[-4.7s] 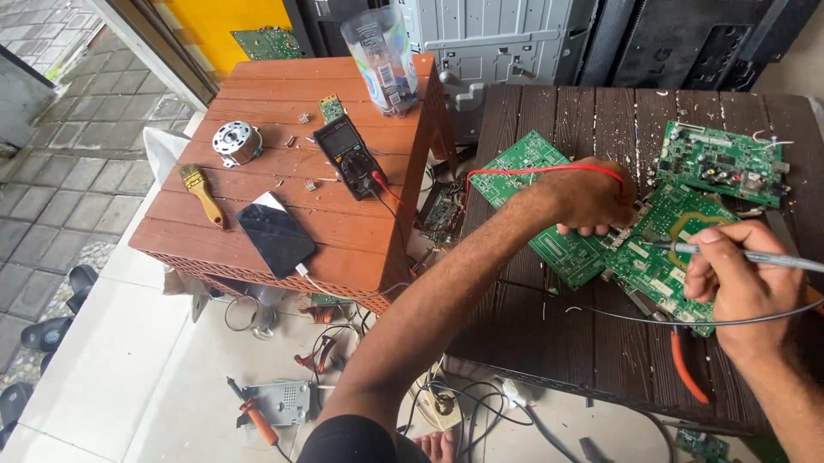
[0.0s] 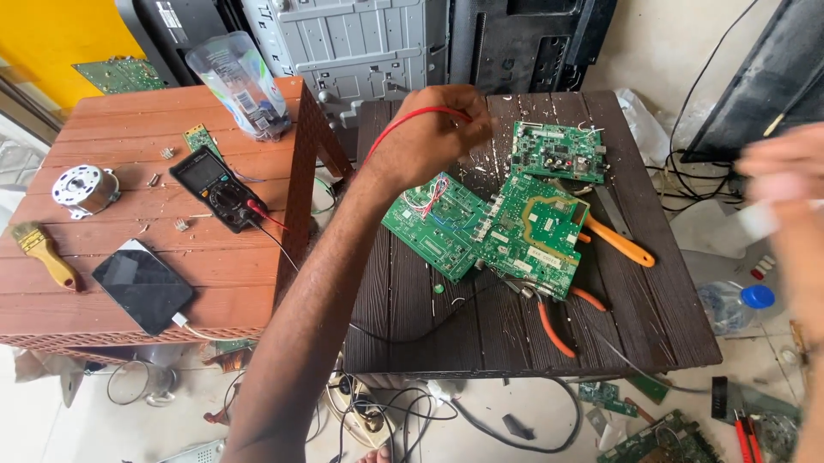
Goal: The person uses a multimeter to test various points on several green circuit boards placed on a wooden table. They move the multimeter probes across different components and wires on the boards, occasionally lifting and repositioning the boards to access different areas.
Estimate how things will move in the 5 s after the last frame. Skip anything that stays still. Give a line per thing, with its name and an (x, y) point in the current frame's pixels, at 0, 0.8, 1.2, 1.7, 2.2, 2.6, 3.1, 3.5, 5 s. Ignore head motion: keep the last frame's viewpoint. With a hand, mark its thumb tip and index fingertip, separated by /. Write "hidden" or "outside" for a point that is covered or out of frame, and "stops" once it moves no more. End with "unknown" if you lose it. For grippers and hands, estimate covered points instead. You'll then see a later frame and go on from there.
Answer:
green circuit board with yellow outline: (534, 237) (532, 213) (535, 213) (568, 192) (556, 201) (530, 211) (442, 238) (453, 248) (671, 255)
red multimeter probe: (469, 121) (428, 104) (429, 110) (465, 128) (487, 135) (477, 120) (410, 64) (423, 62) (523, 135)
grey multimeter probe: hidden (504, 250) (512, 250) (673, 222) (668, 193) (641, 202) (596, 250) (569, 244) (608, 181)
left hand: (492, 124)/(486, 133) (448, 102)/(448, 116) (446, 111)/(447, 124) (486, 124)/(479, 136) (502, 120)/(495, 151) (491, 98)/(488, 140) (402, 41)/(424, 85) (408, 31)/(436, 74) (554, 126)/(513, 159)

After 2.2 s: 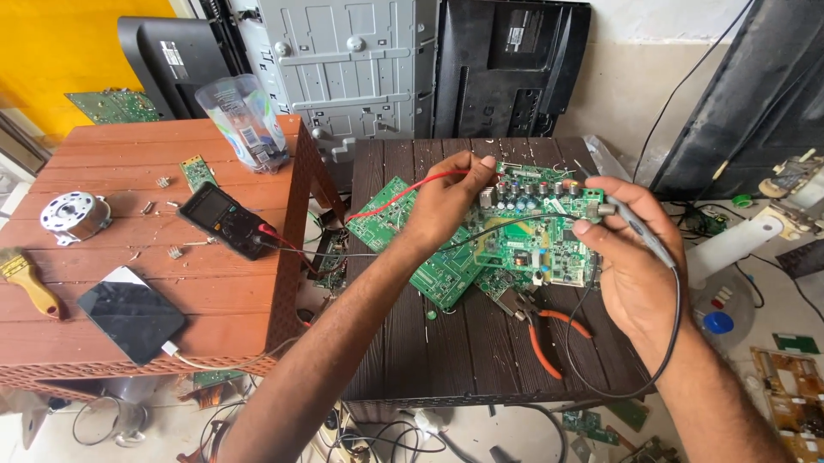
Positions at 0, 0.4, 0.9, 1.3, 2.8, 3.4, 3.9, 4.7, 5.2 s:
green circuit board with yellow outline: (541, 231) (519, 240) (446, 262) (452, 271) (642, 281) (548, 292) (541, 295) stops
red multimeter probe: (479, 172) (471, 159) (420, 112) (432, 111) (516, 173) (486, 250) (489, 245) (496, 263) (505, 268)
grey multimeter probe: (636, 225) (614, 233) (579, 274) (554, 269) (583, 215) (570, 234) (619, 240) (596, 276) (588, 277)
left hand: (492, 159)/(486, 186) (484, 141)/(480, 177) (414, 93)/(431, 129) (420, 86)/(444, 121) (542, 167)/(507, 193) (509, 275)/(488, 282) (508, 266)/(487, 268) (508, 282)/(493, 285) (516, 289)/(495, 289)
right hand: (574, 230)/(590, 185) (553, 243)/(566, 194) (529, 279)/(515, 243) (508, 265)/(503, 235) (614, 223)/(593, 208) (539, 247)/(527, 222) (590, 238)/(585, 215) (567, 278)/(561, 283) (561, 280)/(555, 286)

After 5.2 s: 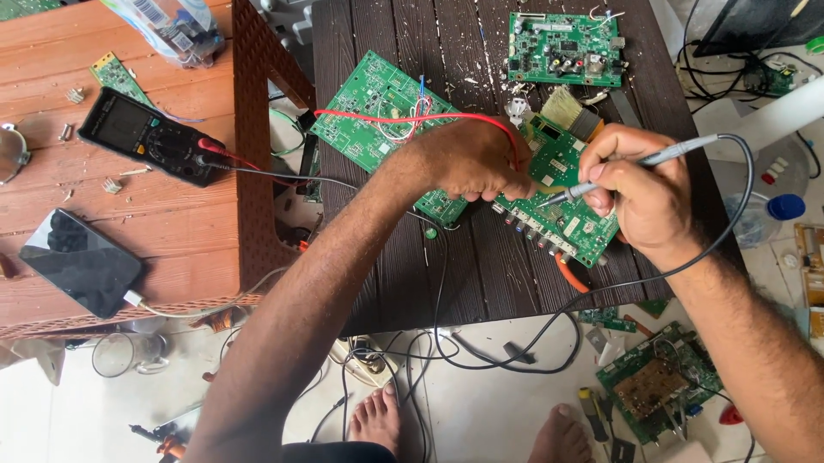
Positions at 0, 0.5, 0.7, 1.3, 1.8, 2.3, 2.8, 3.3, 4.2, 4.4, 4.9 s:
red multimeter probe: (518, 165) (514, 162) (518, 163) (518, 161) (517, 162) (538, 159) (542, 154) (557, 149) (533, 168) stops
grey multimeter probe: (633, 166) (625, 164) (625, 164) (614, 165) (608, 169) (580, 180) (589, 177) (592, 180) (634, 166) stops
left hand: (532, 191)/(505, 194) (515, 193)/(502, 192) (517, 194)/(500, 192) (520, 191)/(489, 193) (517, 191)/(491, 190) (528, 181)/(517, 181) (520, 183)/(518, 183) (528, 156)/(524, 157) (535, 193)/(516, 194) stops
right hand: (594, 173)/(585, 182) (584, 169)/(578, 180) (582, 169)/(579, 180) (577, 169)/(571, 180) (576, 171)/(569, 181) (587, 167)/(581, 172) (590, 164)/(583, 178) (586, 164)/(579, 176) (596, 174)/(589, 182) (594, 174)/(586, 182) (589, 172)/(582, 181)

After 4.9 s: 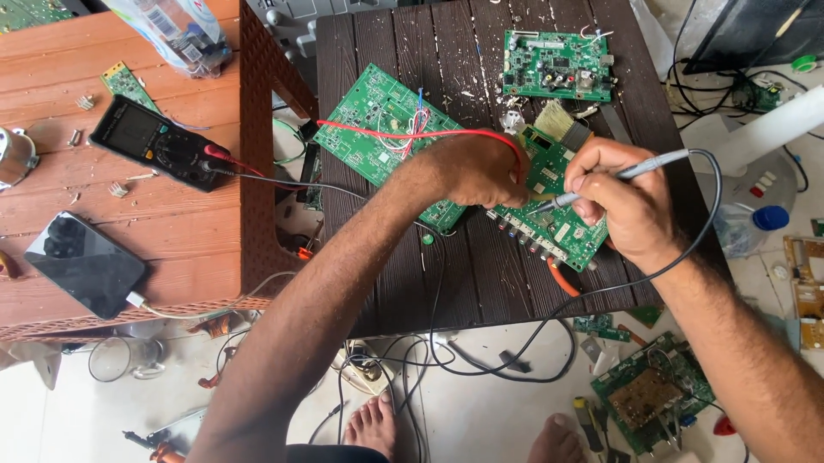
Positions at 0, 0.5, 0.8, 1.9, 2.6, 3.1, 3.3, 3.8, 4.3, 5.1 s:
red multimeter probe: (519, 177) (525, 177) (522, 174) (537, 174) (546, 176) (534, 180) (529, 180) (551, 99) (586, 100) (572, 115)
grey multimeter probe: (615, 177) (614, 176) (615, 173) (586, 189) (584, 198) (586, 199) (613, 186) (694, 139) (711, 149) (686, 148)
left hand: (526, 198)/(503, 201) (519, 204)/(499, 200) (521, 203)/(497, 200) (526, 200)/(516, 193) (524, 200)/(519, 202) (523, 210)/(512, 207) (524, 208)/(506, 212) (585, 114)/(556, 136) (625, 110)/(595, 131) (592, 129)/(578, 137)
right hand: (578, 181)/(571, 190) (575, 181)/(569, 191) (574, 183)/(568, 193) (583, 177)/(578, 188) (584, 186)/(576, 194) (581, 187)/(576, 201) (584, 187)/(580, 198) (621, 130)/(616, 100) (620, 116)/(623, 120) (602, 125)/(604, 132)

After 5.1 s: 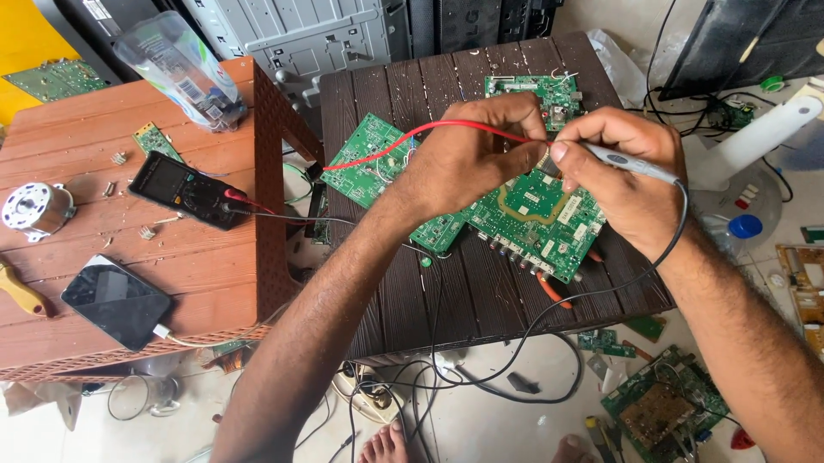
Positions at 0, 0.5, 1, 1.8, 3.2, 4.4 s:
red multimeter probe: (525, 140) (504, 193) (499, 197) (505, 205) (510, 205) (516, 197)
grey multimeter probe: (623, 161) (655, 139) (623, 156) (584, 182) (575, 186) (567, 193)
left hand: (544, 151)/(532, 157) (518, 218)/(501, 221) (506, 224)/(496, 227) (518, 228)/(497, 231) (507, 230)/(492, 233) (504, 229)/(495, 231)
right hand: (555, 147)/(558, 152) (609, 134)/(606, 113) (604, 147)/(585, 178) (558, 186)/(546, 210) (545, 191)/(536, 216) (549, 187)/(545, 210)

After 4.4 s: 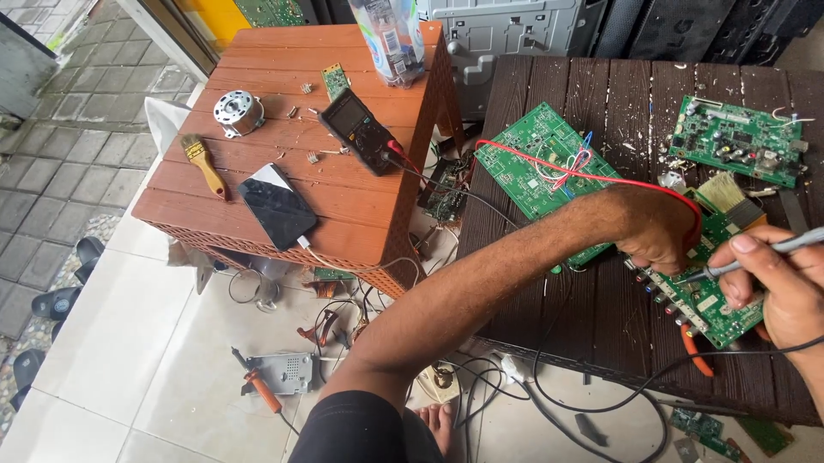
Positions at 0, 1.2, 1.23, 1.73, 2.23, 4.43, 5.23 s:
red multimeter probe: (689, 239) (692, 250) (693, 250) (694, 254) (699, 258) (796, 46) (778, 124)
grey multimeter probe: (760, 255) (800, 255) (799, 254) (796, 250) (791, 248) hidden outside
left hand: (658, 268)/(647, 267) (699, 283)/(679, 281) (699, 282)/(679, 281) (699, 284)/(683, 282) (689, 283)/(659, 281) outside (801, 133)/(782, 134)
right hand: (738, 241)/(717, 264) (747, 245)/(725, 273) (747, 245)/(725, 273) (742, 242)/(722, 271) (741, 247)/(719, 276) outside outside/(818, 135)

